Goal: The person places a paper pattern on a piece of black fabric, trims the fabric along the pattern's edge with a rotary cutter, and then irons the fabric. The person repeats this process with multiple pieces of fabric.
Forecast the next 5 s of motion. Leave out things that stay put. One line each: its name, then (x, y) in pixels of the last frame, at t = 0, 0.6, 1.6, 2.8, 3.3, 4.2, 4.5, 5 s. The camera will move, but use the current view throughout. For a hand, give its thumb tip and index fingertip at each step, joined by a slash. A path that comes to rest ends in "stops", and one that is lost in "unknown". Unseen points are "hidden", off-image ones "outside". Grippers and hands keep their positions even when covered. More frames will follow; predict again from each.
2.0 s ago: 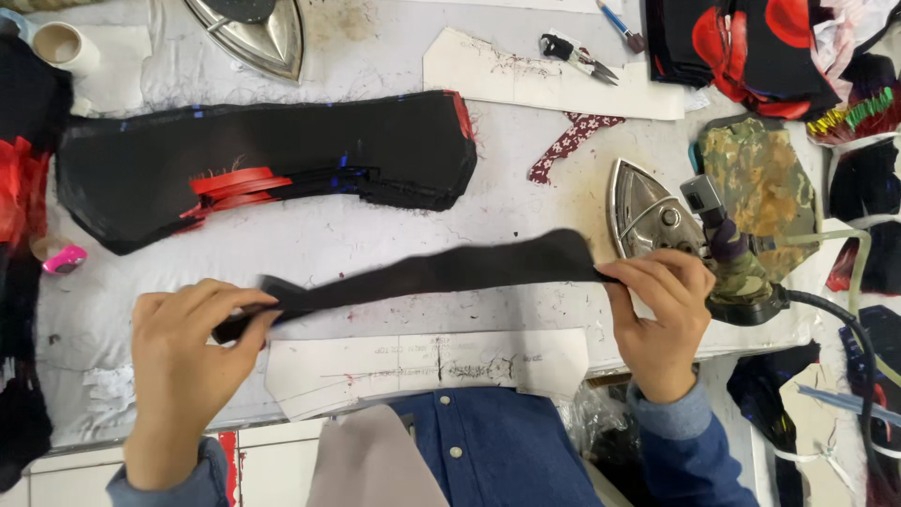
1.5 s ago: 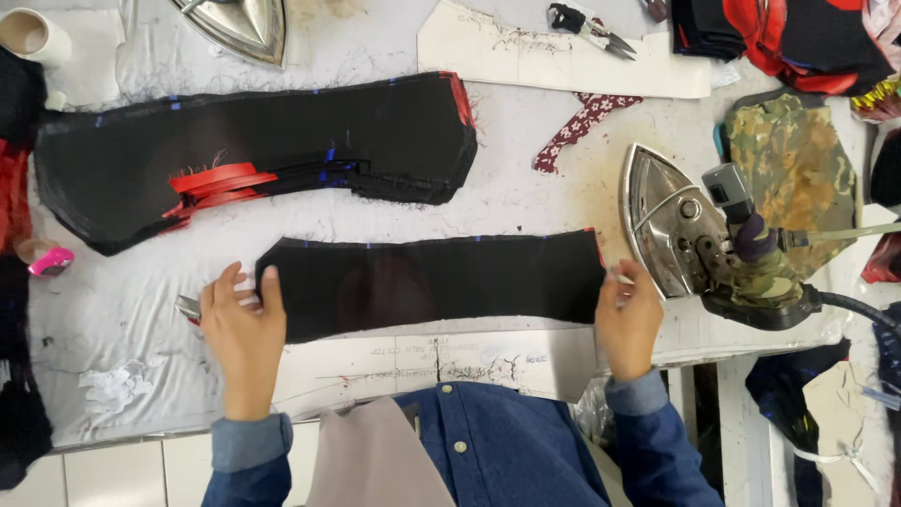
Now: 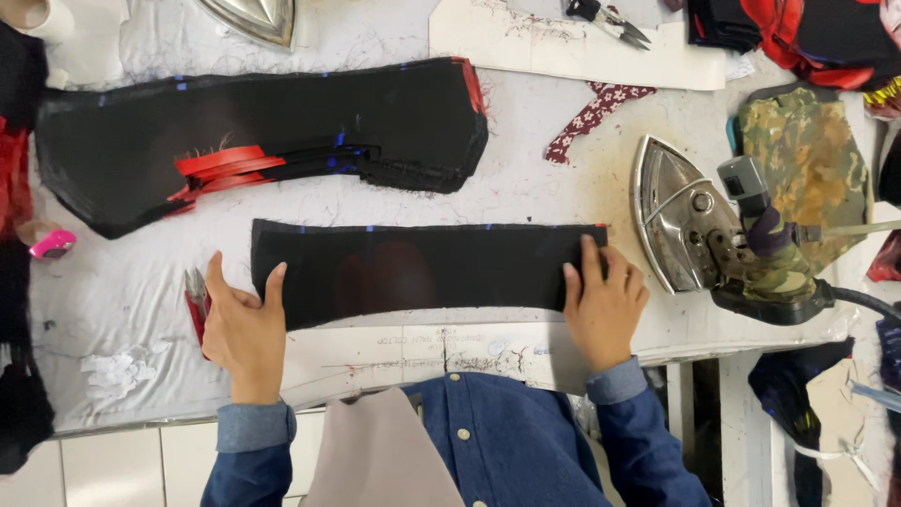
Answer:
black fabric collar piece: (429, 268) (422, 273) (435, 234) stops
white paper pattern: (439, 351) (439, 351) (436, 355) (439, 267) stops
left hand: (282, 267)/(220, 262) (275, 307)/(268, 289) (310, 361)/(258, 387) (308, 267)/(271, 292) (311, 262)/(263, 298) (307, 274)/(271, 286) (300, 280)/(260, 280) (299, 281)/(250, 279)
right hand: (571, 266)/(585, 241) (573, 292)/(605, 268) (563, 354)/(599, 344) (580, 266)/(599, 256) (609, 288)/(627, 276) (569, 288)/(581, 271) stops

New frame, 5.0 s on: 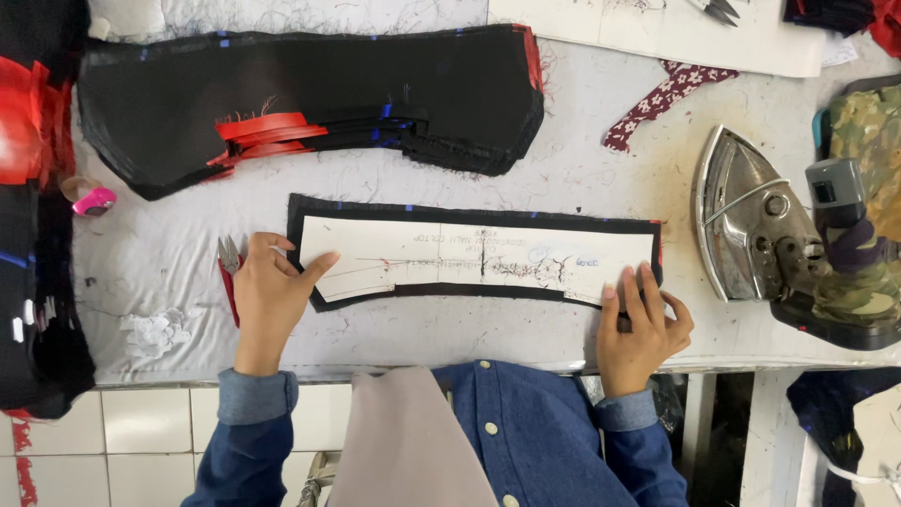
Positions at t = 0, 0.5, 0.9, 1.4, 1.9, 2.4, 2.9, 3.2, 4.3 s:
red thread snips: (229, 279) (229, 279) (229, 279) (229, 279) (229, 279) (229, 279) (229, 279) (229, 279) (668, 335)
left hand: (336, 257)/(287, 251) (320, 255)/(283, 249) (327, 253)/(287, 250) (327, 252)/(289, 252) (325, 255)/(290, 247) (364, 291)/(364, 259) (392, 293)/(383, 267) (392, 293)/(384, 267) (557, 315)/(571, 286)
right hand: (614, 287)/(628, 272) (612, 286)/(627, 272) (616, 290)/(631, 272) (610, 290)/(631, 271) (609, 289)/(631, 272) (607, 299)/(605, 280) (610, 297)/(605, 278) (609, 297)/(606, 278) (666, 318)/(628, 316)

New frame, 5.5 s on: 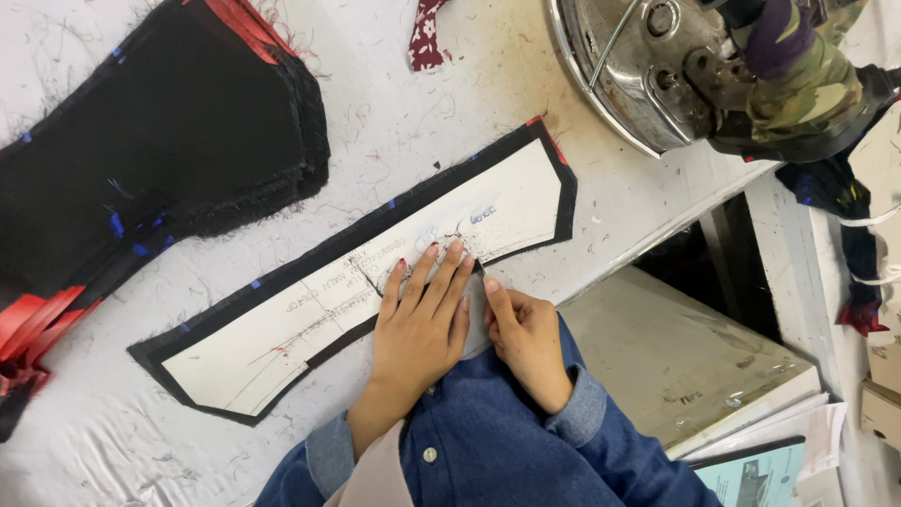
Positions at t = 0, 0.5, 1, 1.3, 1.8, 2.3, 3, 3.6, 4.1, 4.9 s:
red thread snips: (487, 293) (486, 296) (436, 351) (353, 396) (333, 390) (337, 387) (345, 380) (190, 435) stops
steam iron with camouflage handle: (676, 63) (676, 63) (676, 63) (676, 63) (676, 63) (676, 63) (676, 63) (676, 63) (676, 63) (571, 261)
left hand: (465, 297)/(473, 255) (464, 297)/(472, 257) (366, 392)/(375, 373) (280, 405)/(274, 384) (279, 407)/(279, 381) (278, 407)/(276, 382) (271, 414)/(273, 391) (302, 366)/(311, 354) (441, 283)/(415, 272) (435, 275)/(410, 284)
right hand: (493, 280)/(485, 322) (489, 279)/(488, 324) (439, 338)/(423, 366) (347, 385)/(350, 426) (325, 388)/(331, 428) (323, 381)/(331, 422) (325, 386)/(333, 424) (420, 339)/(406, 336) (469, 254)/(463, 258) (594, 354)/(566, 291)

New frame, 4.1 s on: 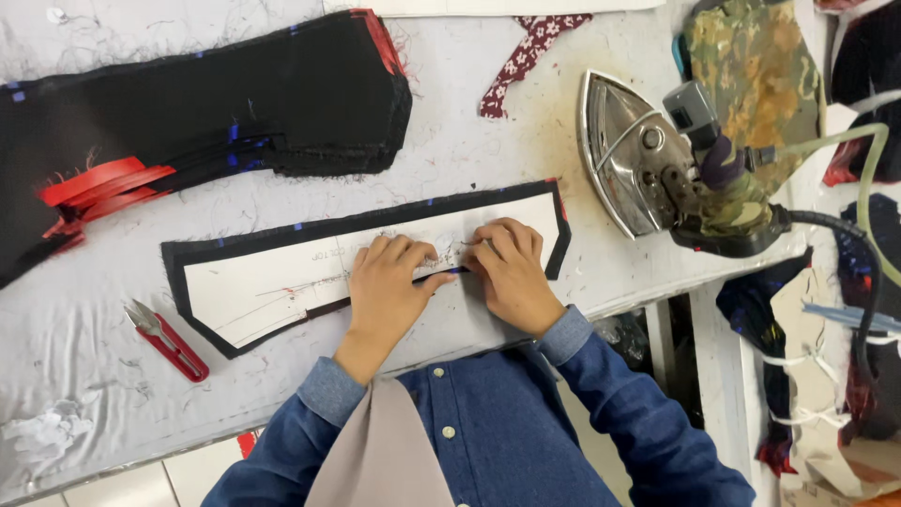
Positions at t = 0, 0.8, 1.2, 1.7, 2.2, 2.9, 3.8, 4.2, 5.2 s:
steam iron with camouflage handle: (657, 162) (562, 283) (512, 285) (543, 276) (483, 292) (538, 268) (389, 282) (422, 264) (659, 154)
left hand: (450, 275)/(432, 259) (447, 268)/(424, 269) (416, 298)/(381, 265) (387, 286)/(359, 269) (358, 263)/(354, 270) (327, 306)/(295, 289) (151, 311)/(176, 300) (245, 299)/(235, 286) (216, 350)/(191, 302)
right hand: (477, 263)/(472, 263) (569, 339)/(556, 290) (472, 333)/(495, 292) (510, 294)/(527, 254) (443, 349)/(458, 309) (502, 284)/(517, 256) (307, 356)/(328, 307) (337, 324)/(382, 274) (438, 245)/(461, 205)

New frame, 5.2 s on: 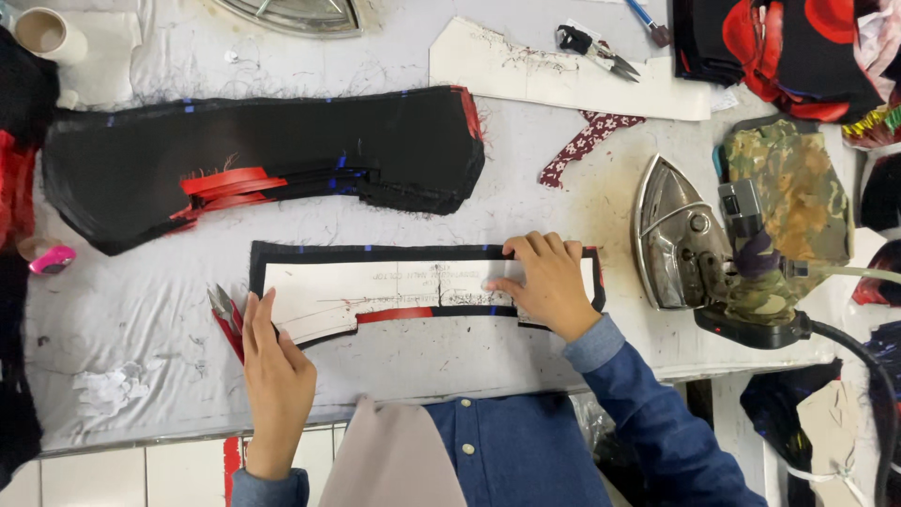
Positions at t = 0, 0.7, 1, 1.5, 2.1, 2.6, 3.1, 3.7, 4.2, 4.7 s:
black fabric collar piece: (428, 253) (430, 275) (432, 274) (268, 131) (213, 147) stops
white paper pattern: (432, 283) (472, 344) (318, 410) stops
black fabric collar piece with cherry print: (17, 253) (17, 253) (17, 253) (17, 253) (17, 253) (9, 250) outside outside outside (94, 490)
left hand: (278, 338)/(271, 292) (306, 295)/(257, 285) (286, 276)/(280, 275) (85, 142)/(69, 146) (2, 433)/(7, 417) outside outside outside outside outside
right hand: (484, 284)/(509, 254) (547, 345)/(537, 307) (560, 287)/(576, 292) (446, 110)/(462, 88) (69, 272)/(13, 270) outside outside outside outside outside

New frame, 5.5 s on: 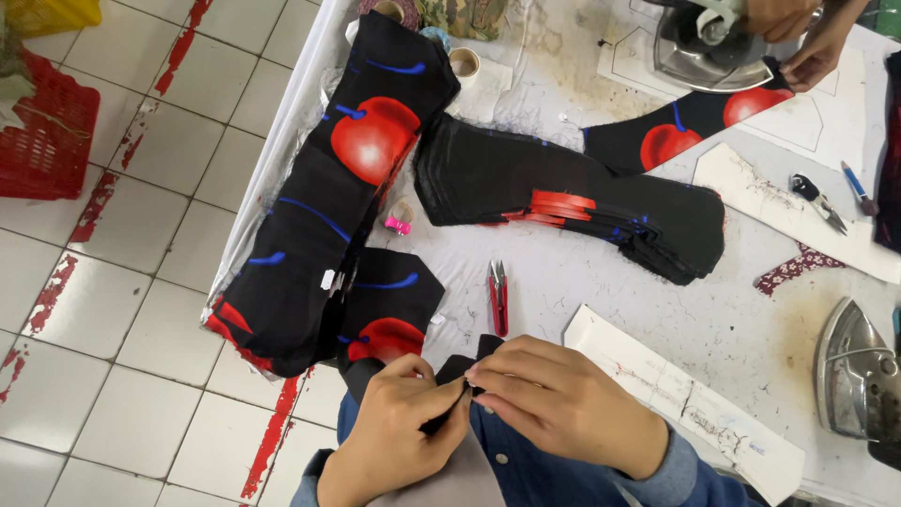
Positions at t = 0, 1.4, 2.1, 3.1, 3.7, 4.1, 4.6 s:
white paper pattern: (681, 400) (681, 400) (681, 400) (681, 400) (699, 392) (793, 433) (793, 433)
black fabric collar piece with cherry print: (443, 390) (457, 389) (438, 401) hidden (519, 366) (671, 411) (740, 321)
small white sticker: hidden (478, 368) (456, 384) hidden hidden hidden hidden
left hand: (465, 389)/(460, 408) (486, 390)/(449, 417) (455, 401)/(413, 429) unknown
right hand: (478, 399)/(470, 376) (484, 355)/(486, 375) (465, 377)/(467, 387) (455, 349)/(444, 329) (646, 370)/(668, 369) (713, 393)/(679, 367) outside

